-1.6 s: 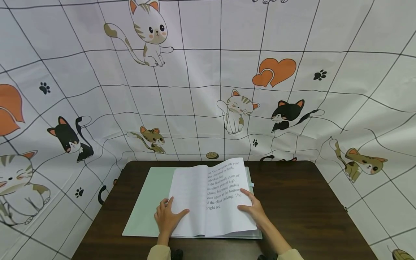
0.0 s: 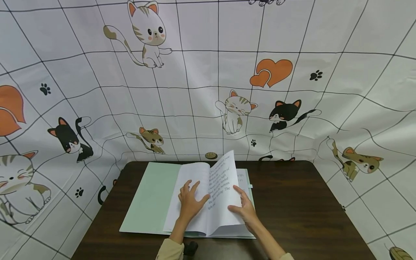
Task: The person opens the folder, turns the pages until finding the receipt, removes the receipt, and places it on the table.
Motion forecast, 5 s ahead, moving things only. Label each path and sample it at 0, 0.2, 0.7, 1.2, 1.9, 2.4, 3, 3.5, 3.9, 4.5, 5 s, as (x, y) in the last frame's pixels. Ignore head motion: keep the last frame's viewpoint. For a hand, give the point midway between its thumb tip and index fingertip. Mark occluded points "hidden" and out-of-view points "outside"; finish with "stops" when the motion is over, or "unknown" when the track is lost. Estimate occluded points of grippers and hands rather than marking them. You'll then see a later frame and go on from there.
white printed page: (222, 192) (221, 191) (219, 189) (217, 188) (212, 188) (213, 189) (210, 192) (206, 196) (201, 196) (194, 197) (193, 198)
left hand: (202, 188) (211, 187) (224, 187) (221, 184) (215, 180) (209, 184) (204, 188) (197, 192) (189, 196) (180, 198) (179, 198)
right hand: (228, 196) (227, 195) (222, 194) (218, 194) (213, 198) (212, 199) (215, 199) (220, 200) (227, 198) (238, 194) (244, 186)

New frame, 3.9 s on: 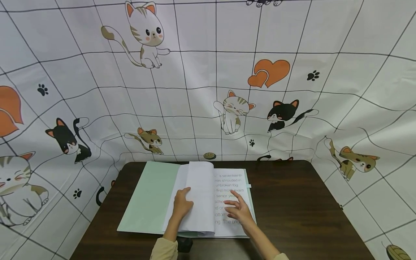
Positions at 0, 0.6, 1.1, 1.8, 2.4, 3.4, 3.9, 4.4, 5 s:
white printed page: (200, 196) (193, 198) (192, 198) (189, 199) stops
white printed page: (229, 201) (229, 201) (229, 201) (229, 201) (229, 201) (222, 192) (224, 192) (221, 191) (215, 190)
left hand: (188, 196) (179, 199) (178, 198) (180, 202) (178, 206) stops
right hand: (226, 198) (237, 194) (242, 186) (242, 183) (241, 184) (240, 184) (239, 185) (237, 186) (236, 187)

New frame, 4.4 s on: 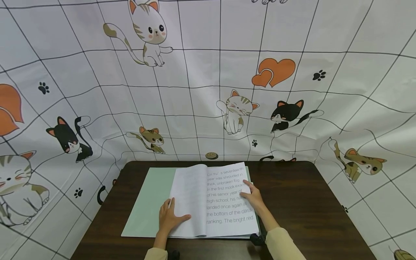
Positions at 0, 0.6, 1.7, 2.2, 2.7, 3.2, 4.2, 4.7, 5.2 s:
white printed page: (229, 199) (229, 197) (229, 199) (229, 197) (228, 197) (228, 196) (225, 193) (222, 192) (219, 192)
left hand: (179, 206) (179, 206) (180, 206) (179, 206) (179, 206) (189, 205) (225, 189) (230, 184) (230, 183)
right hand: (239, 186) (238, 188) (242, 202) (242, 200) (241, 202) (239, 201) (231, 199) (226, 196) (223, 196)

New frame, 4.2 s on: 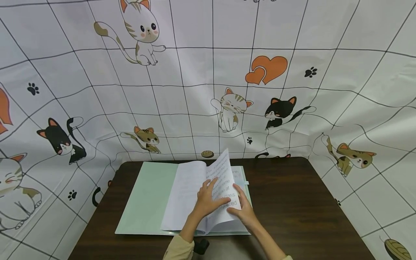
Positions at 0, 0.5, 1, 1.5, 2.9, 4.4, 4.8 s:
white printed page: (221, 191) (218, 189) (215, 190) (213, 192) (208, 192) (191, 197) (188, 198)
left hand: (221, 187) (225, 182) (226, 181) (223, 179) (203, 186) (183, 200) (178, 201)
right hand: (227, 196) (222, 194) (219, 193) (217, 195) (219, 195) (240, 192) (240, 191)

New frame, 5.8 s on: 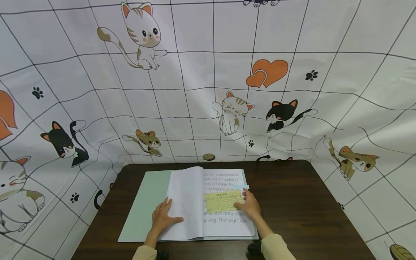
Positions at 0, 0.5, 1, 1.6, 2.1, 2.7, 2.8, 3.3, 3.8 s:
yellow paper receipt: (223, 201) (226, 200) (225, 203) (224, 203) (227, 202) (234, 196) (237, 195) (252, 190) (268, 193)
right hand: (237, 196) (237, 198) (237, 200) (236, 199) (241, 196) (248, 189) (250, 188) (266, 184) (282, 189)

